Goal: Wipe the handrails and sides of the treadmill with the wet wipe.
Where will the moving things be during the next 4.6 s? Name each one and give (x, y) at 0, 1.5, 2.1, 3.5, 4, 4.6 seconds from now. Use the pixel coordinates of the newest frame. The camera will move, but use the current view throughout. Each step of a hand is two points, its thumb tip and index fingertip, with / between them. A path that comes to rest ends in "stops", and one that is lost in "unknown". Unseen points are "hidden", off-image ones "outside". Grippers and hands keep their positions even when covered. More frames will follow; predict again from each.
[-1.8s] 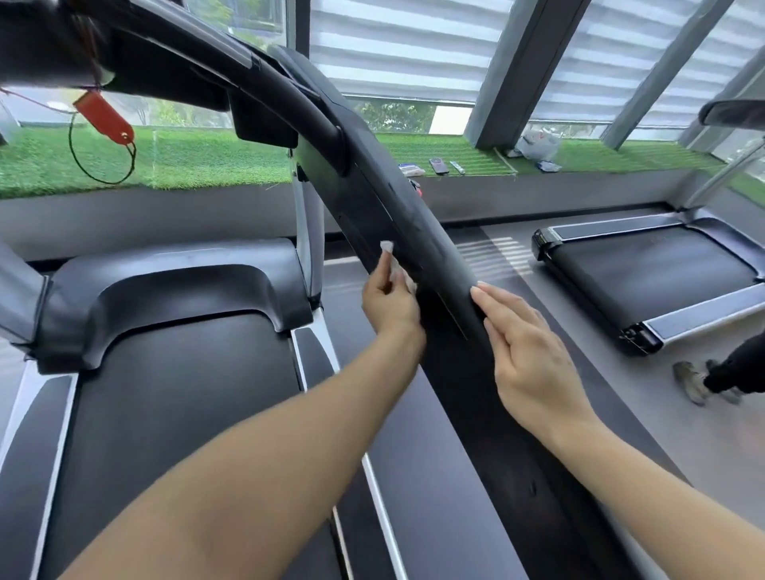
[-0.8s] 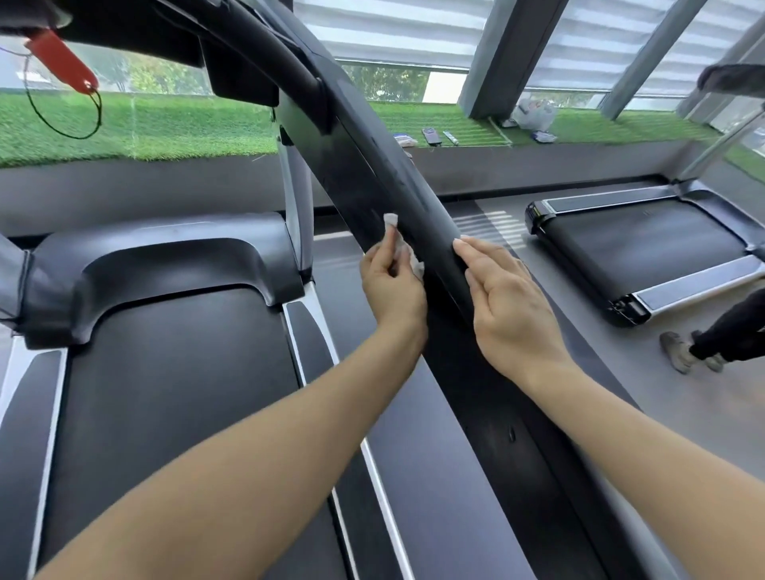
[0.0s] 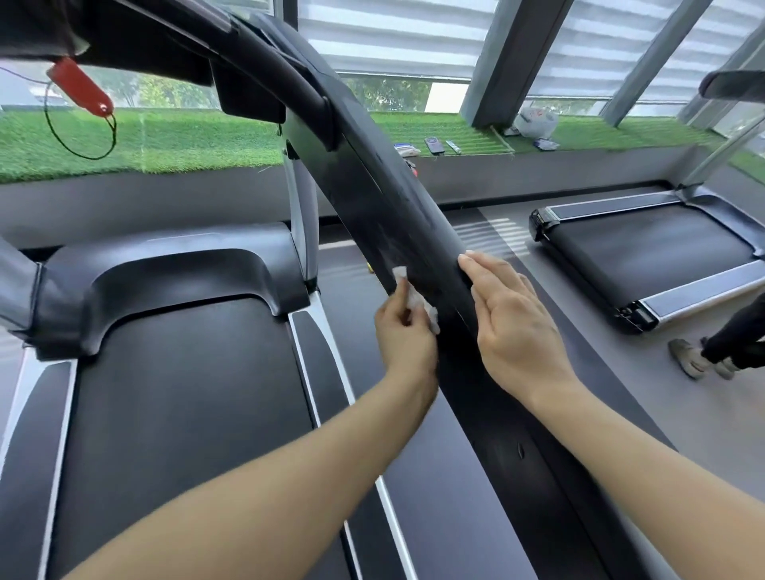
white wet wipe: (415, 298) (380, 275) (419, 299) (432, 273) (437, 274) (416, 259)
left hand: (416, 300)/(429, 273) (382, 278)/(392, 273) (421, 308)/(416, 283) (433, 273)/(426, 247) (441, 268)/(431, 249) (415, 255)/(414, 248)

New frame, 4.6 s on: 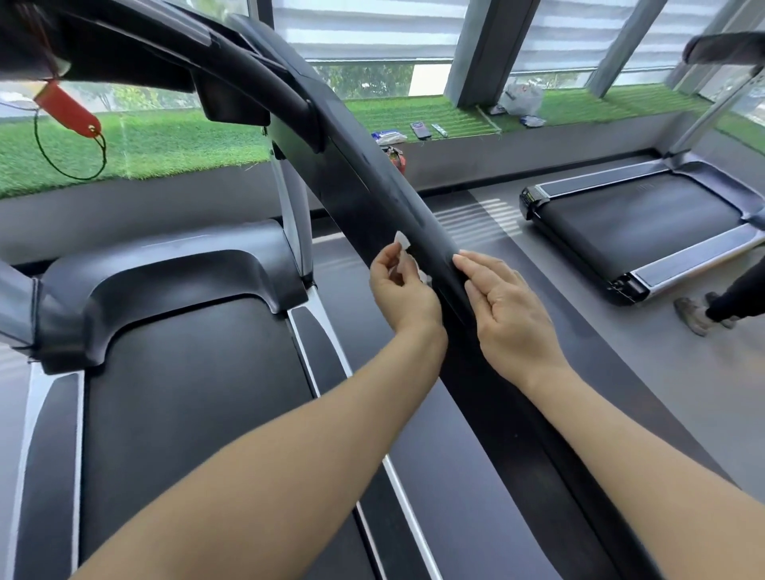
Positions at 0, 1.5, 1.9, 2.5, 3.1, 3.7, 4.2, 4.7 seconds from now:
white wet wipe: (408, 256) (475, 400) (469, 354) (463, 354) (449, 326) (457, 331) (543, 489) (448, 355)
left hand: (406, 252)/(406, 245) (465, 384)/(459, 378) (467, 334)/(463, 327) (457, 328)/(454, 328) (446, 316)/(446, 316) (452, 319)/(453, 320) (486, 432)/(497, 412) (437, 429)/(431, 400)
right hand: (469, 280)/(453, 253) (471, 281)/(455, 251) (523, 361)/(501, 322) (521, 358)/(499, 318) (522, 356)/(500, 316) (521, 355)/(500, 316) (506, 431)/(488, 425) (460, 364)/(462, 369)

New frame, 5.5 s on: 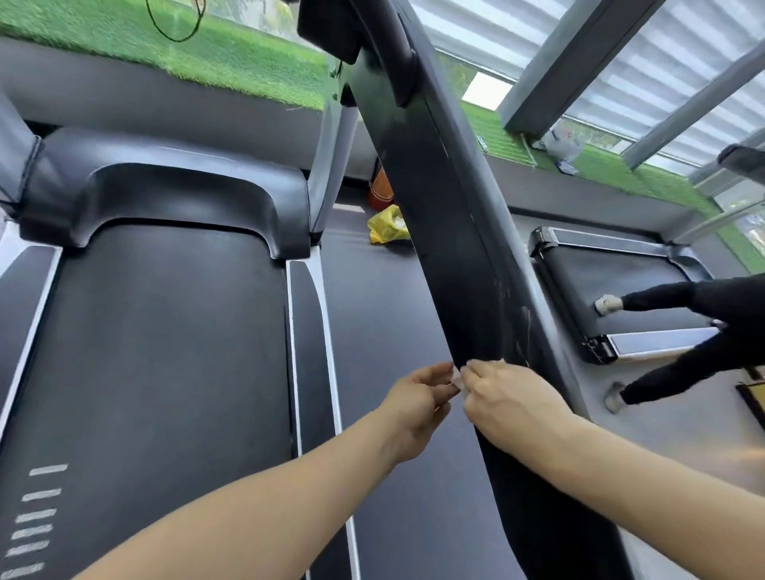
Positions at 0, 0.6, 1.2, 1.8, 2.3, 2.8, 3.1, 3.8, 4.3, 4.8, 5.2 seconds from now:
white wet wipe: (458, 380) (432, 329) (422, 267) (480, 393) (512, 424) (502, 440) (511, 538) outside (535, 524) (519, 534) (517, 527)
left hand: (452, 398)/(458, 373) (416, 352)/(426, 331) (409, 359)/(425, 341) (466, 438)/(474, 408) (482, 504)/(496, 470) (486, 523)/(503, 494) (489, 535)/(503, 499) (505, 538)/(508, 520) (542, 526)/(542, 534) (535, 541)/(544, 537) (532, 532)/(544, 526)
right hand: (473, 384)/(457, 373) (466, 360)/(461, 348) (425, 269)/(420, 276) (499, 427)/(500, 416) (543, 435)/(538, 439) (515, 436)/(502, 445) (505, 500)/(496, 494) outside (604, 543)/(579, 458) (596, 531)/(583, 455) (607, 528)/(584, 455)

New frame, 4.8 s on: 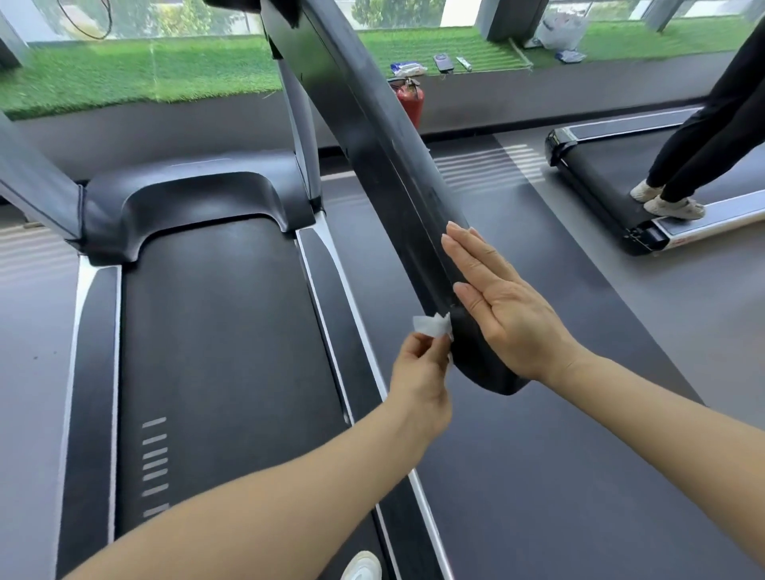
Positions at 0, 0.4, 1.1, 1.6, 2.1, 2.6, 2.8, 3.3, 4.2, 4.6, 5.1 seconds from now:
white wet wipe: (434, 326) (428, 319) (470, 366) (444, 317) (437, 292) (462, 288) (454, 269) (452, 270) (441, 331) (438, 322) (444, 304)
left hand: (450, 330)/(453, 322) (445, 323)/(447, 312) (485, 375)/(490, 377) (460, 321)/(464, 318) (454, 295)/(460, 288) (467, 301)/(468, 304) (463, 282)/(463, 286) (459, 282)/(462, 287) (456, 335)/(464, 338) (454, 324)/(458, 323) (460, 312)/(465, 307)
right hand: (456, 282)/(443, 233) (464, 278)/(448, 235) (495, 298)/(484, 260) (500, 306)/(491, 271) stops

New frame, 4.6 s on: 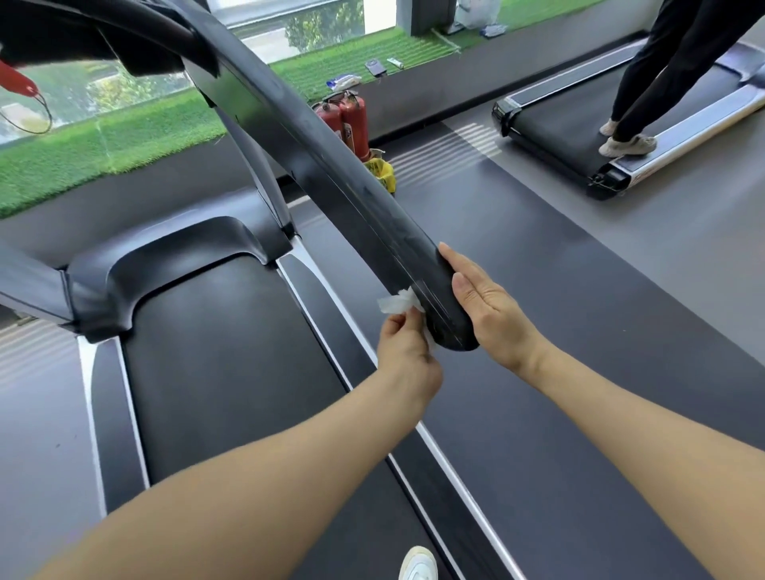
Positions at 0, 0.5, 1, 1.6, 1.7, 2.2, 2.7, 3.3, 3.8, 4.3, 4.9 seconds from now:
white wet wipe: (403, 304) (400, 286) (379, 260) (352, 220) (330, 195) (347, 218) (316, 195) (287, 166) (325, 188) (397, 274) (344, 268)
left hand: (417, 302)/(419, 300) (418, 289)/(418, 283) (396, 259)/(395, 257) (366, 224)/(365, 224) (348, 202)/(349, 199) (363, 219)/(364, 214) (325, 199)/(327, 194) (298, 174)/(297, 172) (335, 187)/(338, 179) (411, 275)/(417, 265) (352, 267)/(361, 262)
right hand: (451, 274)/(436, 246) (451, 277)/(437, 248) (450, 278)/(436, 246) (441, 268)/(425, 236) (425, 249)/(413, 219) (392, 214)/(384, 185) (346, 164)/(343, 142) (304, 127)/(315, 104) (339, 147)/(332, 138) (437, 248)/(427, 234) (366, 276)/(355, 269)

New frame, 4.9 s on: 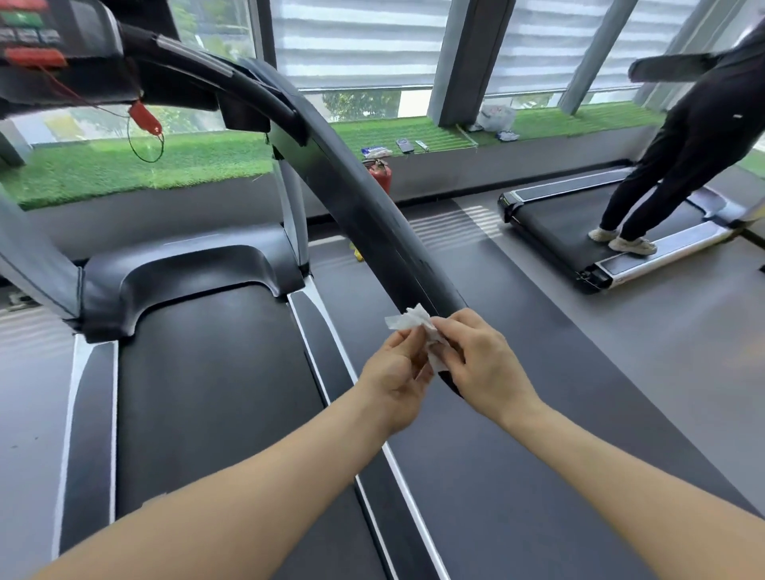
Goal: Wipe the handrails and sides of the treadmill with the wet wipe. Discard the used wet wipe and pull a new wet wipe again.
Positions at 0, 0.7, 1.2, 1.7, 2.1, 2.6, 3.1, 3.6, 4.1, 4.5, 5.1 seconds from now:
white wet wipe: (418, 326) (464, 381) (498, 421) (607, 420) (678, 395) (568, 305) (520, 276) (490, 230) (433, 195) (398, 211) (381, 235)
left hand: (424, 327)/(435, 324) (395, 413)/(402, 411) (464, 430)/(476, 435) (730, 485)/(755, 490) (741, 371)/(758, 373) (619, 274)/(620, 277) (572, 261)/(571, 260) (524, 205)/(522, 205) (469, 153)/(469, 152) (432, 153)/(431, 153) (388, 151)/(387, 151)
right hand: (435, 336)/(424, 328) (502, 416)/(492, 425) (587, 447)/(574, 461) outside outside (684, 277)/(693, 280) (622, 260)/(625, 263) (560, 198)/(563, 201) (491, 146)/(491, 147) (448, 144)/(443, 147) (406, 145)/(405, 148)

